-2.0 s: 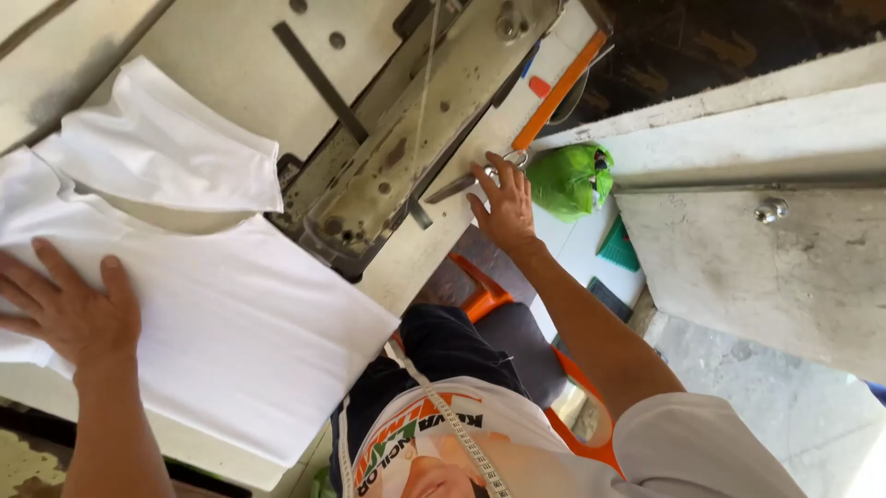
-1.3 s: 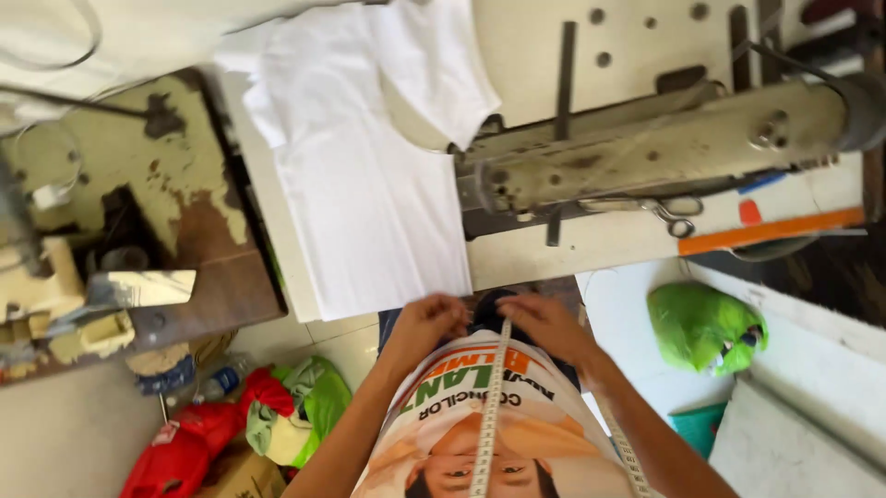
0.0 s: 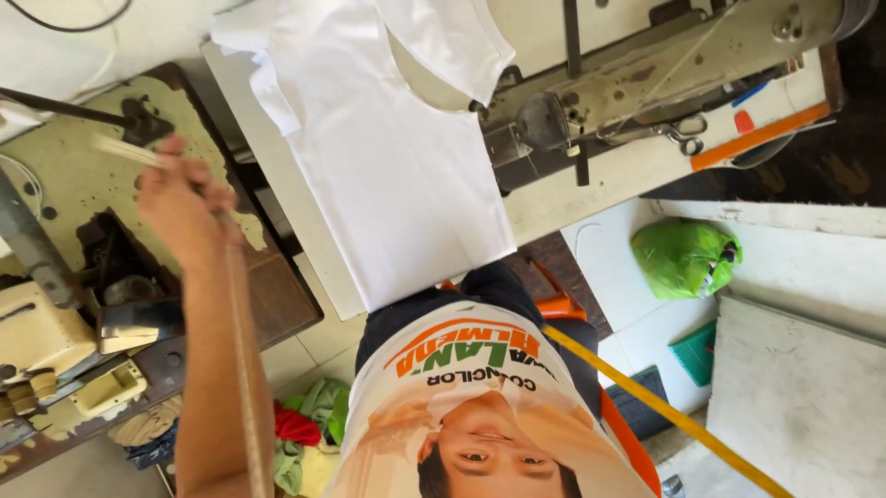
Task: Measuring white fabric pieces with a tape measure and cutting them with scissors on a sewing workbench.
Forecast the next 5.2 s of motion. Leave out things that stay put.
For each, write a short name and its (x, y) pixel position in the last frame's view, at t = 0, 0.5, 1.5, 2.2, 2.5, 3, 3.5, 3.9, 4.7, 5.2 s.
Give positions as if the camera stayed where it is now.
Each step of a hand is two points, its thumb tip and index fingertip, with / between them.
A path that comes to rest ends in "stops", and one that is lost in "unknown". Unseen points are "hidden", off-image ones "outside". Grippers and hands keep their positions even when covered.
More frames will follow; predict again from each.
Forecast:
large white shirt body fabric: (381, 166) (381, 166) (361, 140) (357, 130) (346, 144) (351, 129) (349, 134) (349, 133) (358, 118) (359, 119)
yellow and white tape measure: (238, 304) (291, 351) (354, 340) stops
left hand: (173, 155)/(188, 140) (220, 216)/(233, 219) (473, 128)/(469, 126) (447, 143)/(445, 143) (424, 155)/(420, 156) (438, 149)/(436, 150) (434, 150)/(434, 152) (435, 151)/(434, 151) (458, 131)/(457, 131) (455, 127)/(456, 130)
right hand: (510, 337)/(500, 273) (559, 256)/(558, 230) (494, 200)/(495, 197) (479, 139)/(479, 136) (464, 136)/(470, 140) (468, 137)/(459, 149) (445, 153)/(453, 142) (449, 148)/(451, 150) (469, 146)/(468, 140) (466, 154)/(467, 148)

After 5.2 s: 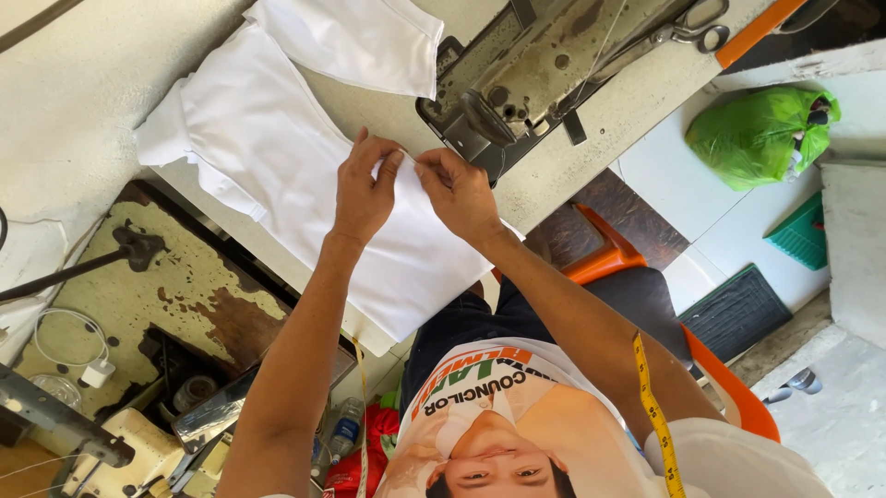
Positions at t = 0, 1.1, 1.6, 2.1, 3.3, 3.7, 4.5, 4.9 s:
large white shirt body fabric: (305, 173) (434, 297) (564, 371) (313, 258) (375, 217) (379, 203) (336, 178) (339, 179)
right hand: (421, 173)/(420, 166) (560, 306)/(559, 293) (852, 413)/(811, 408) unknown

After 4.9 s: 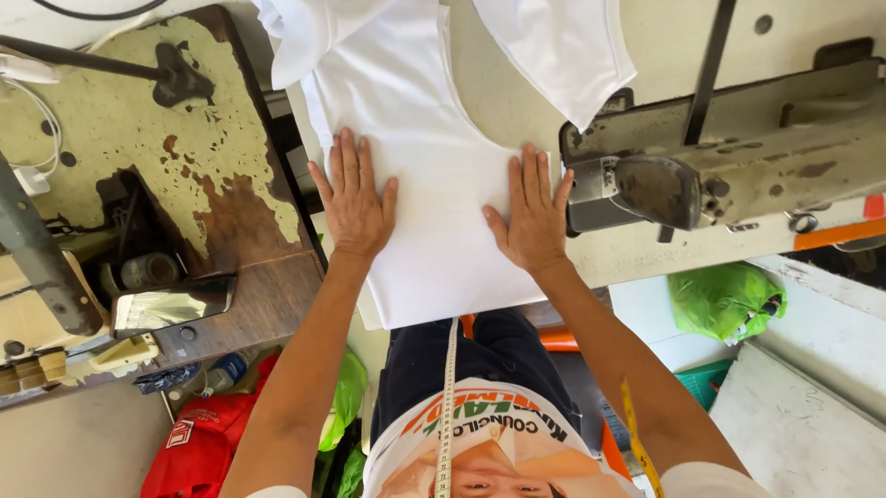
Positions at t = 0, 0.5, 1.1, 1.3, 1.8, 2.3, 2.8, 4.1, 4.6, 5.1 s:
yellow and white tape measure: (448, 394) (486, 387) (468, 316) (461, 304) (449, 297) (455, 274) (406, 197) (375, 202) (371, 206) (379, 200)
left hand: (393, 183)/(363, 145) (502, 373)/(492, 383) (374, 226)/(385, 210) (357, 222)/(366, 207) (447, 211)/(446, 198) (483, 177)/(474, 186) (394, 198)/(393, 203) (319, 210)/(310, 223) (319, 217)/(313, 221) (320, 213)/(318, 219)
right hand: (487, 209)/(515, 164) (470, 303)/(456, 314) (511, 369)/(504, 380) (520, 361)/(516, 354) (525, 239)/(521, 216) (523, 215)/(523, 183) (514, 213)/(518, 171) (510, 209)/(507, 167) (514, 215)/(512, 172) (516, 212)/(519, 167)

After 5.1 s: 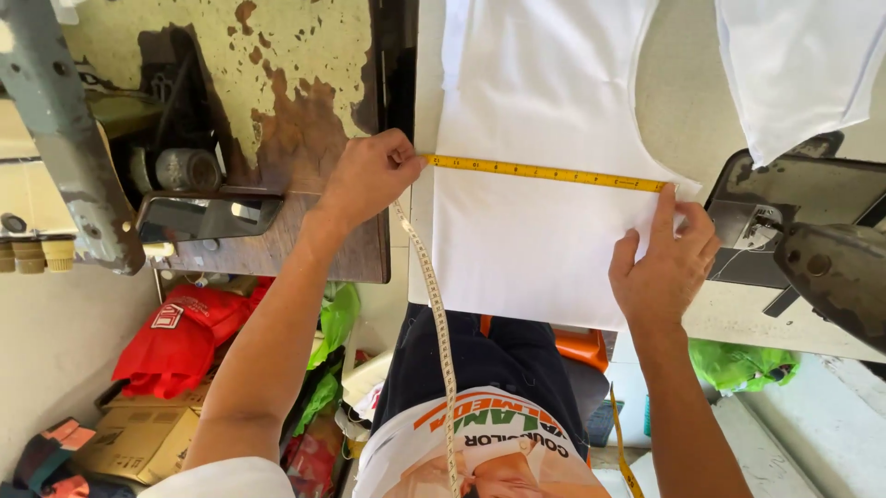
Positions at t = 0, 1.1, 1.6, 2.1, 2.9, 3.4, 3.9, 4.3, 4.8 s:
large white shirt body fabric: (540, 138) (540, 138) (540, 138) (540, 138) (540, 138) (540, 138) (540, 138) (529, 103) (608, 151)
yellow and white tape measure: (478, 165) (506, 168) (567, 182) (669, 232) (598, 195) (525, 178) (517, 183) (537, 230) (590, 210)
red tailor's chalk: outside outside outside outside (671, 271) (696, 179) (731, 143) (739, 305) (759, 302)
left hand: (418, 167)/(411, 171) (478, 168)/(485, 140) (672, 243)/(682, 208) (698, 267)/(707, 224) (666, 242)/(687, 197) (641, 219)/(676, 177) (641, 216)/(672, 180) (630, 128)/(636, 83) (650, 50)/(668, 33)
right hand: (637, 236)/(669, 188) (635, 236)/(668, 188) (629, 242)/(673, 201) outside (670, 275)/(681, 260) (688, 178)/(698, 177) (723, 145)/(725, 163) (735, 305)/(743, 302) (722, 318)/(731, 305)

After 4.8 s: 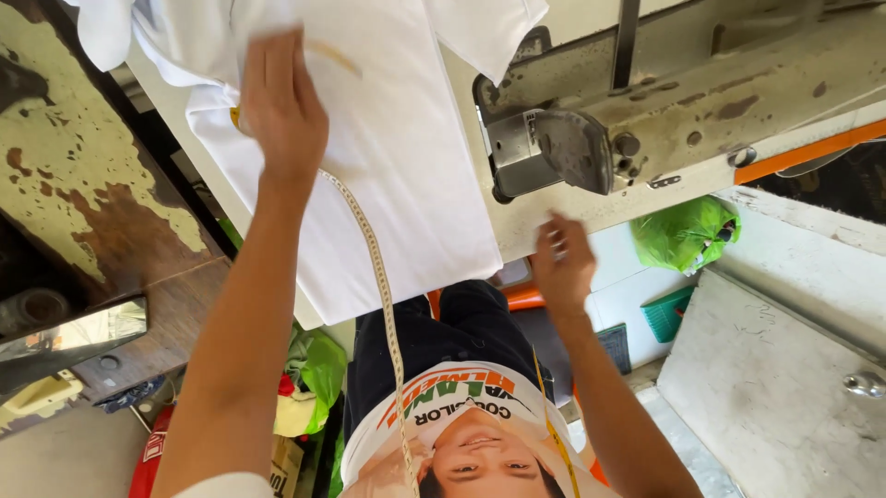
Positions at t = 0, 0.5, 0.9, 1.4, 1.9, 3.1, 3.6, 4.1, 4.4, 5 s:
large white shirt body fabric: (360, 138) (342, 132) (338, 120) (352, 174) stops
yellow and white tape measure: (346, 196) (334, 305) (318, 218) (368, 281) (457, 311) (432, 311) (397, 289) (348, 262) stops
left hand: (291, 54)/(303, 34) (289, 167)/(298, 160) (259, 96)/(269, 86) (324, 236)/(326, 226) (447, 248)/(445, 249) (450, 232)/(445, 230) (412, 245)/(408, 240) (296, 286)/(296, 280) (295, 284)/(290, 278) (299, 279)/(292, 275)
right hand: (549, 227)/(550, 213) (393, 196)/(410, 143) (380, 147)/(395, 88) (501, 246)/(522, 211) (515, 266)/(512, 248) (488, 271)/(490, 239) (471, 266)/(473, 221) stops

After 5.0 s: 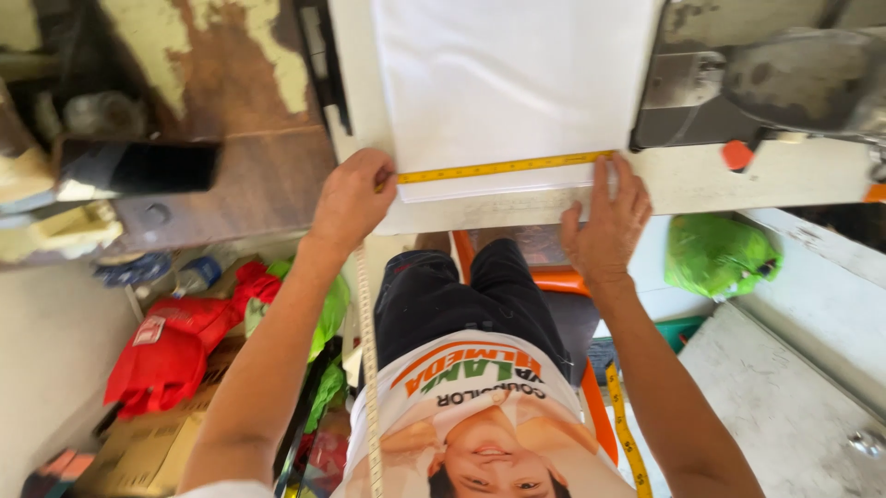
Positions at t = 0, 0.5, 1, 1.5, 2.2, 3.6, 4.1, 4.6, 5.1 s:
large white shirt body fabric: (512, 76) (512, 76) (515, 24) (477, 49) (493, 45) (477, 15) stops
yellow and white tape measure: (450, 173) (441, 177) (468, 178) (501, 280) (504, 279) (531, 239) (455, 215) (509, 176) (517, 146)
left hand: (395, 179)/(390, 172) (387, 187)/(386, 180) (469, 119)/(462, 72) (463, 232)/(450, 195) outside (520, 155)/(528, 128) (538, 108)/(540, 105) (535, 95)/(522, 94) (524, 86)/(504, 101)
right hand: (576, 208)/(599, 158) (586, 206)/(618, 161) (605, 175)/(615, 179) (571, 265)/(571, 258) (586, 241)/(589, 247) (541, 281)/(526, 294) (586, 164)/(592, 134) (597, 130)/(613, 93) (591, 121)/(613, 72)

